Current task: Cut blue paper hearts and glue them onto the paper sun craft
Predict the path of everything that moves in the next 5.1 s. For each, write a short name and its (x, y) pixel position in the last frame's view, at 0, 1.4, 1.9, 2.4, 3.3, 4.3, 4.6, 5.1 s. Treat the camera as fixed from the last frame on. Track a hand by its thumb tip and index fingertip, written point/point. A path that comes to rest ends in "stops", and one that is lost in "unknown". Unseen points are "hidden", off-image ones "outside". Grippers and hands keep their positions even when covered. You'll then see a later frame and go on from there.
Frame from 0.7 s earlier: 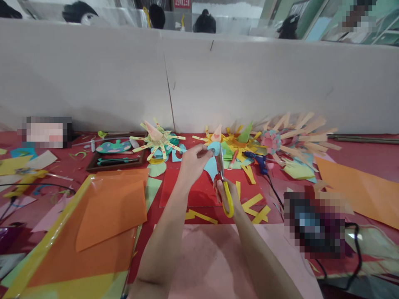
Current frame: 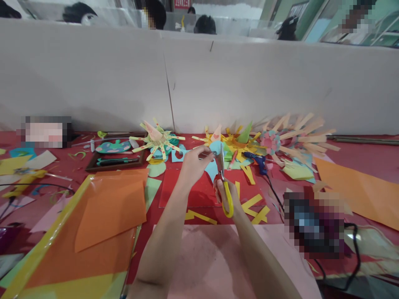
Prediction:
scissors with yellow and red handles: (223, 180) hidden hidden (224, 180) (222, 180) (243, 174) stops
small blue paper heart cutout: (216, 148) (219, 151) (219, 150) (218, 150) (216, 150) (224, 159) (230, 165) (230, 170)
left hand: (214, 154)/(213, 157) (217, 158)/(215, 160) (216, 156)/(216, 159) (214, 154)/(215, 157) (211, 153)/(213, 155) (221, 161)/(217, 162) (226, 166)/(224, 168) (226, 168)/(228, 167)

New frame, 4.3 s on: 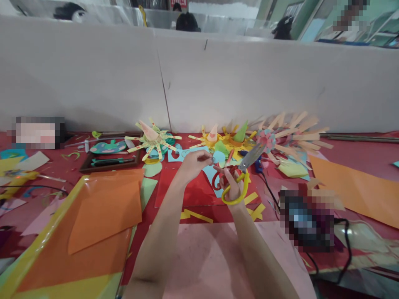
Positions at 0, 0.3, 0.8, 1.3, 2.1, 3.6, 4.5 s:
scissors with yellow and red handles: (238, 173) (240, 175) (239, 175) (239, 174) (238, 173) (226, 173) (222, 178)
small blue paper heart cutout: (219, 158) (224, 164) (225, 169) (224, 167) (210, 151) (208, 145) (219, 150)
left hand: (215, 160)/(212, 162) (221, 165)/(219, 167) (221, 167)/(223, 166) (219, 165)/(220, 166) (214, 148)/(212, 154) (210, 146)/(205, 149) (217, 155)/(214, 155)
right hand: (225, 169)/(224, 173) (230, 169)/(231, 172) (225, 173)/(231, 174) (224, 173)/(230, 172) (220, 170)/(226, 174) (216, 172)/(213, 174) (215, 173)/(211, 182)

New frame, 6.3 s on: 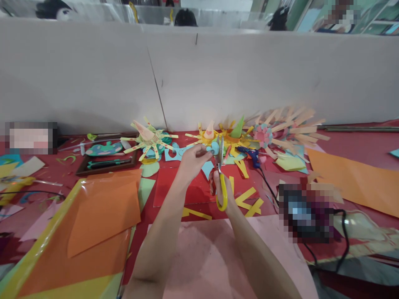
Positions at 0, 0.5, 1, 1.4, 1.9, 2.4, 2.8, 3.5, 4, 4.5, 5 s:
left hand: (214, 153)/(208, 155) (212, 152)/(209, 153) (211, 151)/(209, 153) (210, 152)/(207, 154) (208, 152)/(207, 154) (207, 152)/(206, 154) (206, 151)/(206, 153) stops

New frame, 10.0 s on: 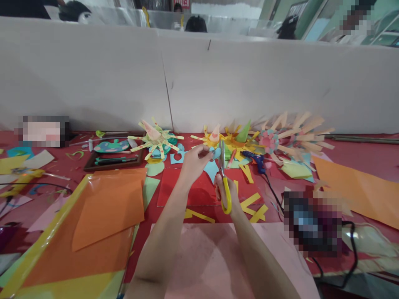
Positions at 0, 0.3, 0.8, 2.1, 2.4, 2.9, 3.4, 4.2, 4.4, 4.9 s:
scissors with yellow and red handles: (223, 177) (221, 178) (225, 176) (223, 177) (223, 176) (227, 175) (238, 171) stops
small blue paper heart cutout: (217, 153) (212, 150) (211, 150) (214, 150) (214, 152) (214, 156) (220, 165) stops
left hand: (212, 153)/(210, 155) (210, 150)/(207, 149) (210, 149)/(207, 149) (212, 150)/(210, 147) (215, 150)/(210, 149) (213, 154)/(211, 154) (219, 163)/(217, 164) (217, 167)/(217, 169) stops
right hand: (216, 175)/(217, 186) (212, 177)/(217, 188) (215, 175)/(218, 185) (212, 177)/(218, 185) (212, 177)/(218, 185) (216, 173)/(216, 181) (221, 170)/(224, 171) (225, 170)/(229, 172) stops

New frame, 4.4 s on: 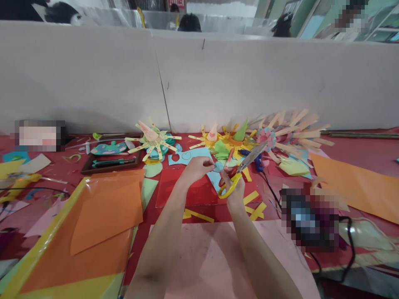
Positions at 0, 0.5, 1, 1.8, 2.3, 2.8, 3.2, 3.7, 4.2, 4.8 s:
scissors with yellow and red handles: (238, 171) (236, 170) (236, 171) (234, 172) (235, 169) (227, 170) (225, 174) (227, 175) (224, 176) (221, 179)
small blue paper heart cutout: (219, 166) (217, 167) (218, 168) (216, 169) (217, 166) (210, 172) (208, 178) (209, 176) (209, 178) (208, 180)
left hand: (215, 166)/(215, 169) (213, 167)/(215, 169) (215, 165)/(214, 169) (212, 169)/(213, 171) (214, 161)/(212, 171) (207, 169)/(207, 170) (207, 175)/(207, 180) (205, 178)/(205, 176) (207, 178)/(208, 178) (202, 179)/(208, 177)
right hand: (222, 169)/(226, 171) (221, 170)/(226, 172) (221, 170)/(225, 172) (219, 171)/(223, 173) (220, 171)/(224, 172) (212, 171)/(217, 173) (209, 178)/(215, 177) (211, 177)/(216, 178) (212, 177)/(216, 178) (211, 180)/(215, 179)

